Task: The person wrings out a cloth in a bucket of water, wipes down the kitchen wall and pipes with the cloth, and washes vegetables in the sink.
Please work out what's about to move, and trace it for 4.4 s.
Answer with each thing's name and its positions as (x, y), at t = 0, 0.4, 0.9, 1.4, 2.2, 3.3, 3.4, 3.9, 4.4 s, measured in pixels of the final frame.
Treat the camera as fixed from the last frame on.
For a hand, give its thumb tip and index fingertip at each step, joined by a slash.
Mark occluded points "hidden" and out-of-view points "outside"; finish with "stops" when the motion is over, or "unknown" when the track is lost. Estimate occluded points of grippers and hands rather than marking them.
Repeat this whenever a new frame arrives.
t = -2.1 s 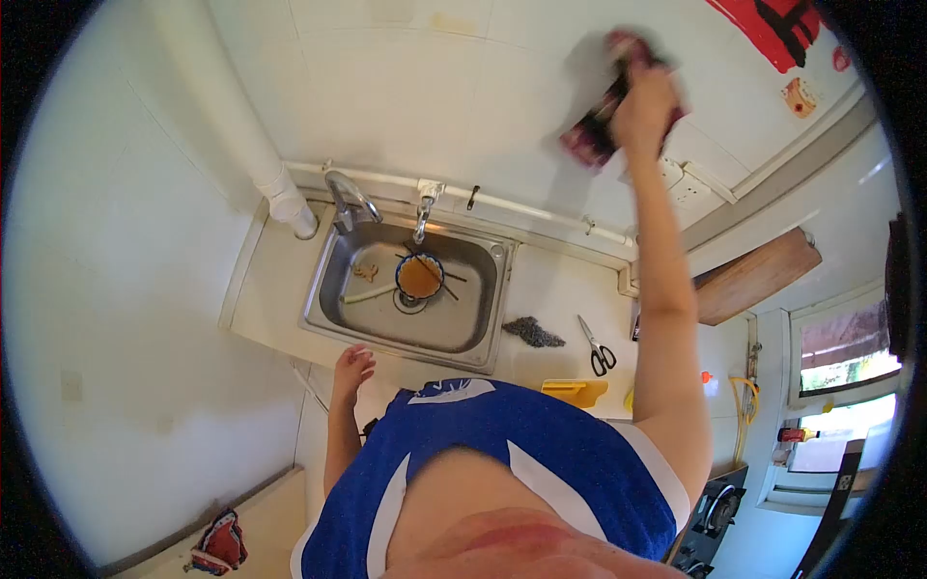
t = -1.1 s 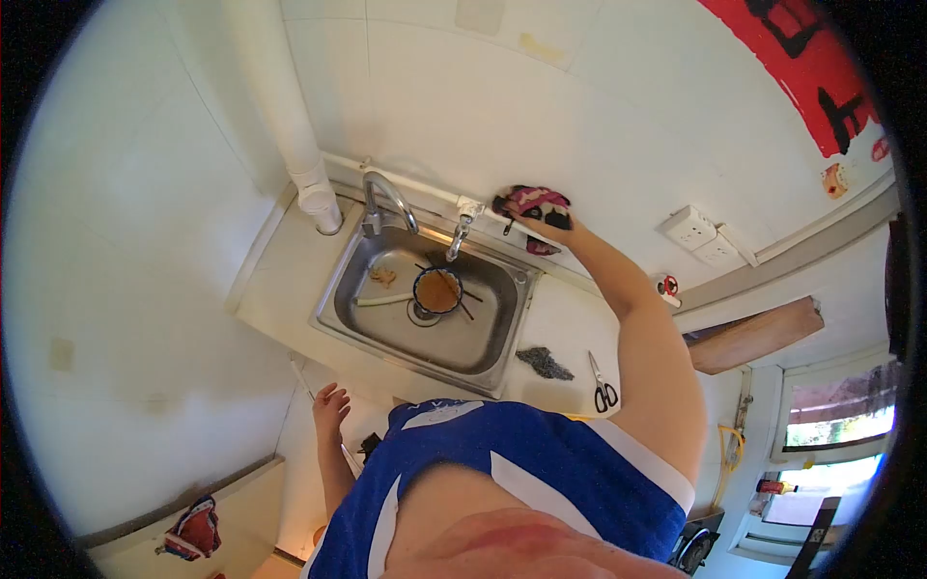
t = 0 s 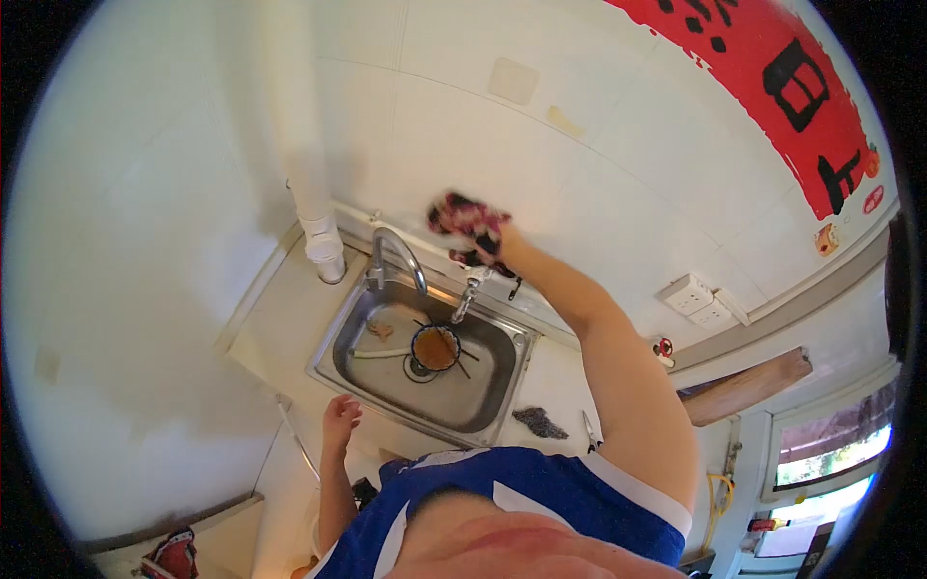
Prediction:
pink and black patterned cloth: (468, 223) (517, 271) (612, 225) (541, 163) (617, 297) (432, 175) (449, 220) outside (384, 142)
left hand: (355, 402)/(351, 393) (333, 423)/(329, 415) (346, 389)/(345, 381) (338, 405)/(336, 398) (331, 438)/(327, 428) (298, 350)/(299, 339) (291, 355)/(292, 344) (285, 331)/(285, 322) (275, 331)/(274, 323)
right hand: (465, 236)/(457, 221) (507, 270)/(507, 264) (631, 197)/(656, 177) (528, 166)/(520, 139) (632, 260)/(630, 242) (415, 181)/(408, 172) (430, 227)/(425, 219) outside (347, 131)/(339, 119)

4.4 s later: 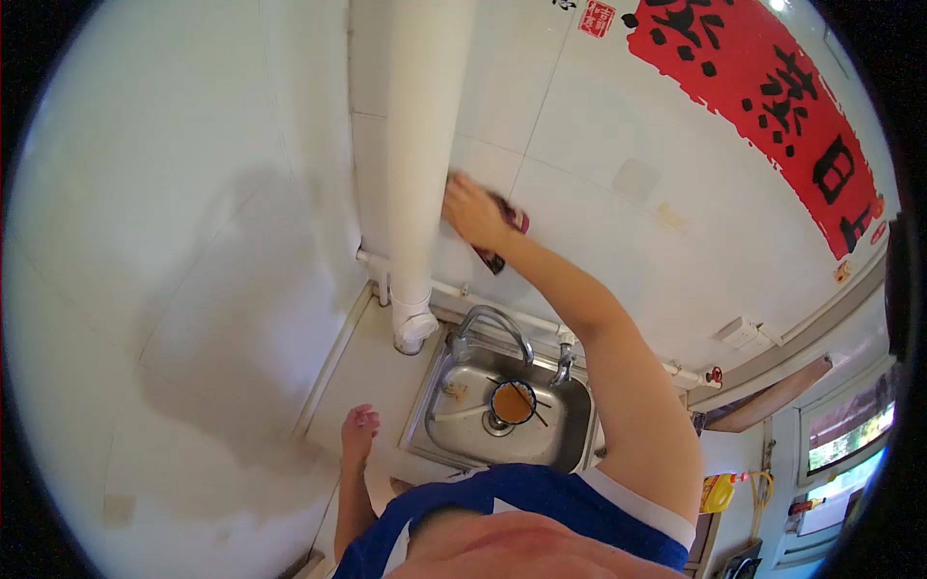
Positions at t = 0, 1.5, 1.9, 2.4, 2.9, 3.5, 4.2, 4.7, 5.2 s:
pink and black patterned cloth: (495, 223) (374, 108) (396, 260) (475, 278) (467, 299) (455, 296) (491, 290) (486, 384) (457, 385)
left hand: (374, 414)/(370, 406) (351, 413)/(348, 406) (350, 439)/(345, 432) (356, 445)/(352, 437) (359, 433)/(354, 422) (347, 449)/(343, 438) (393, 426)/(381, 401) (452, 362)/(453, 353) (440, 406)/(457, 390)
right hand: (453, 210)/(442, 195) (376, 101)/(347, 88) (406, 269)/(398, 261) (481, 287)/(465, 280) (463, 263)/(451, 253) (465, 266)/(464, 257) (482, 272)/(495, 251) (504, 363)/(510, 343) (502, 346)/(479, 342)

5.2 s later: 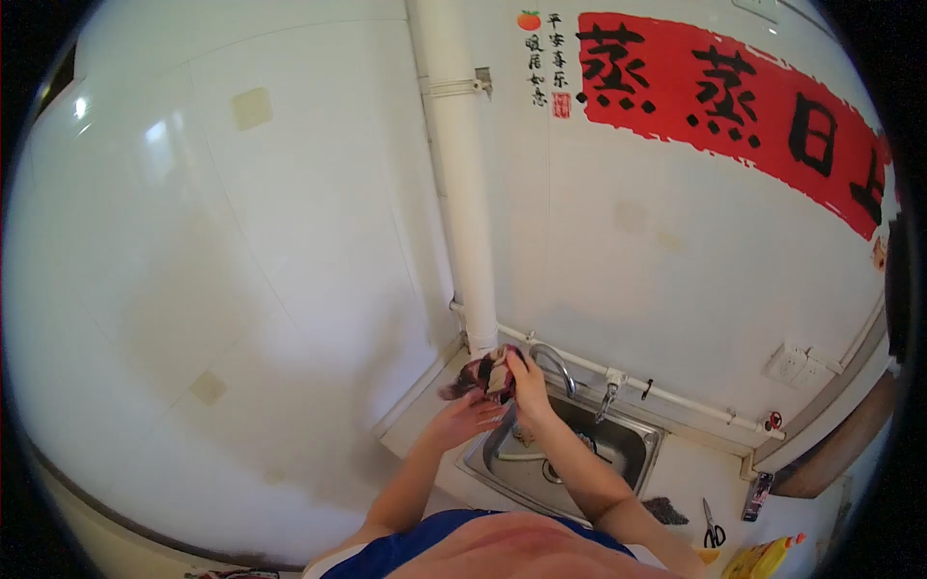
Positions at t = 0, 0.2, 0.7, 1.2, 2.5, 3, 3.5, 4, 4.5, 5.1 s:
pink and black patterned cloth: (485, 376) (508, 258) (442, 53) (463, 77) (489, 199) (455, 239) (494, 340) (470, 409) (464, 349) (561, 446)
left hand: (472, 394)/(489, 387) (417, 420)/(426, 414) (389, 420)/(396, 419) (398, 424)/(406, 422) (415, 390)/(411, 378) (410, 422)/(409, 415) (435, 408)/(436, 402) (473, 415)/(474, 401) (476, 349)/(472, 339) (555, 447)/(558, 436)
right hand: (516, 345)/(504, 345) (519, 234)/(522, 224) (413, 22)/outside (460, 51)/(488, 62) (494, 173)/(481, 169) (489, 193)/(472, 197) (499, 333)/(505, 325) (477, 420)/(479, 402) (558, 468)/(561, 460) (582, 442)/(568, 441)

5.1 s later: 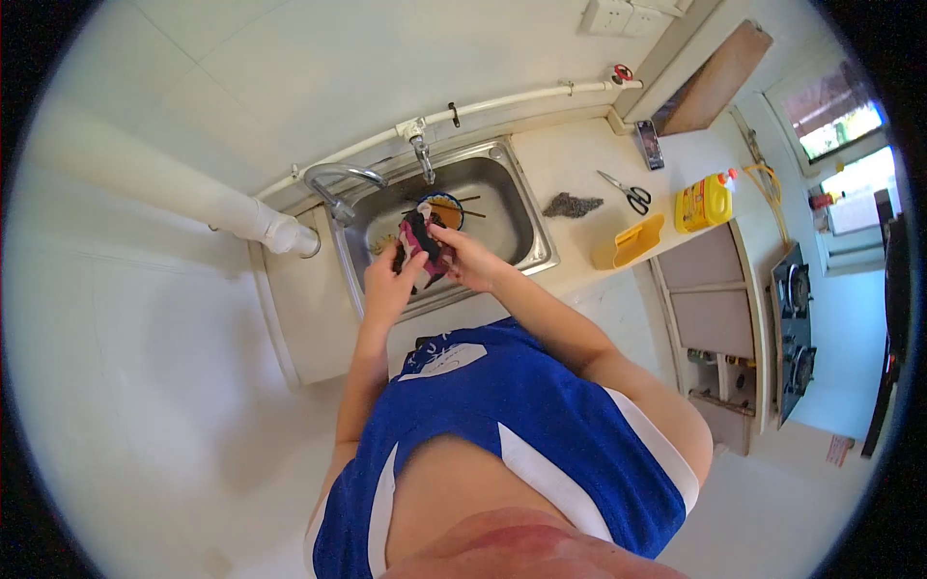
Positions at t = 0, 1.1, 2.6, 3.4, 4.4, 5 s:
pink and black patterned cloth: (422, 245) (472, 118) (408, 119) (472, 169) (426, 138) (450, 142)
left hand: (417, 253)/(408, 239) (371, 271)/(363, 262) (352, 320)/(346, 313) (356, 345)/(349, 337) (357, 325)/(350, 318) (345, 333)/(339, 326)
right hand: (437, 221)/(423, 231) (478, 102)/(474, 106) (396, 118)/(414, 110) (450, 126)/(458, 115) (431, 129)/(412, 119) (440, 93)/(439, 81)

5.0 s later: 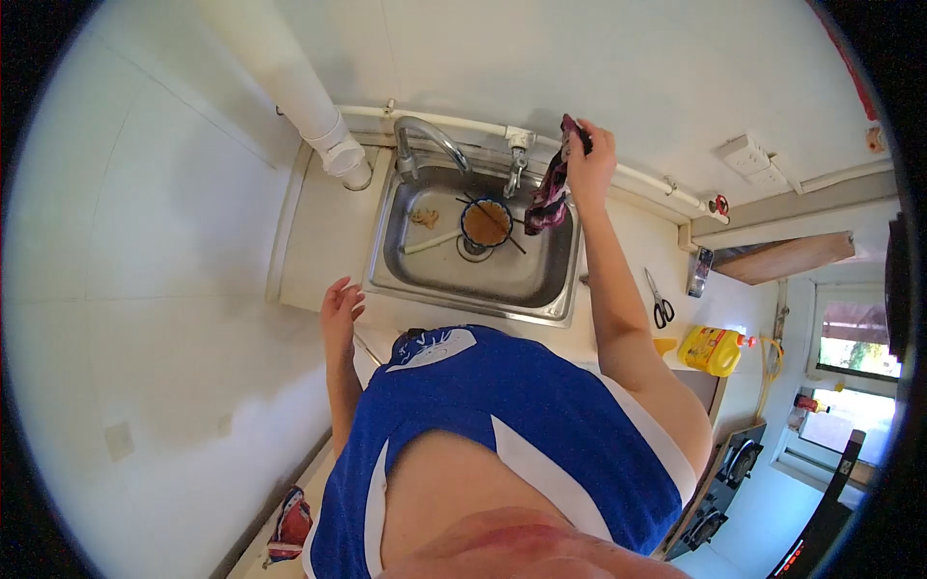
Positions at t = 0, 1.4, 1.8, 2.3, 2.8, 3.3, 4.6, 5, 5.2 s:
pink and black patterned cloth: (555, 179) (487, 143) (443, 68) (353, 109) (331, 100) (334, 101) (307, 108) (316, 106) (316, 104)
left hand: (353, 288)/(350, 277) (349, 286)/(347, 277) (333, 239)/(334, 227) (289, 235)/(289, 224) (287, 190)/(291, 183) (328, 112)/(334, 115) (290, 118)/(292, 101) (310, 107)/(311, 95) (317, 103)/(317, 92)
right hand: (575, 132)/(581, 121) (497, 128)/(485, 113) (459, 45)/(466, 28) (334, 81)/(335, 68) (347, 109)/(346, 101) (347, 91)/(351, 77) (364, 97)/(369, 93) (358, 93)/(360, 93) (345, 98)/(343, 94)

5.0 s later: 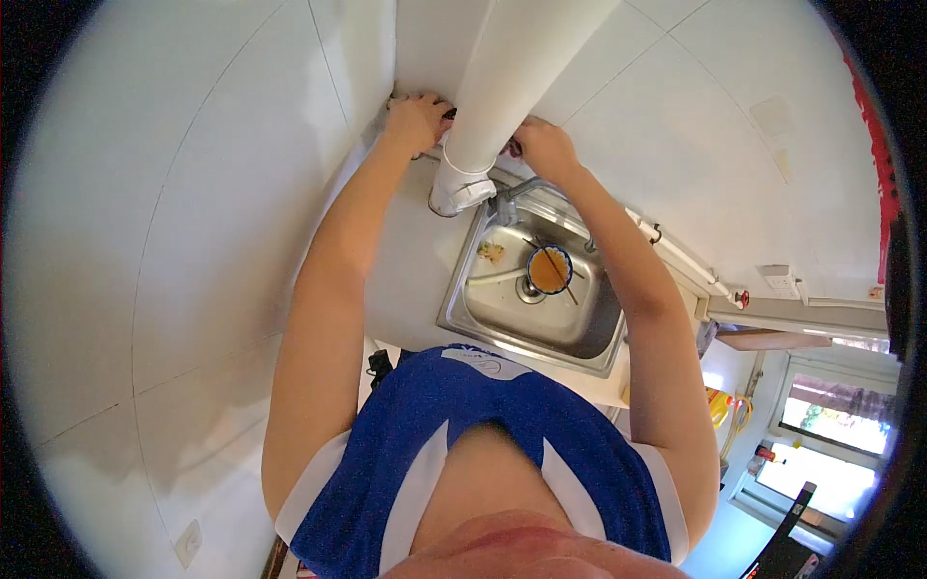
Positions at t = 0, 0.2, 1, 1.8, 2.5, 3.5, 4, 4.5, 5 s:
pink and black patterned cloth: (452, 122) (448, 118) (612, 175) (517, 310) (448, 309) stops
white green onion stalk: (497, 278) (497, 278) (497, 278) (497, 278) (497, 278) (501, 277) (491, 280) (553, 278) (558, 275)
left hand: (445, 120)/(444, 104) (446, 114)/(445, 100) (420, 122)/(427, 112) (509, 293)/(519, 284) (422, 282)/(436, 282) (507, 289)/(510, 277) (491, 284)/(491, 278) (561, 297)/(561, 291) (575, 274)/(567, 289)
right hand: (519, 134)/(517, 132) (502, 132)/(497, 125) (684, 183)/(686, 168) (554, 330)/(556, 318) (609, 369)/(614, 362) (637, 285)/(651, 268) (631, 270)/(641, 254) (635, 270)/(642, 254) (593, 255)/(586, 258)

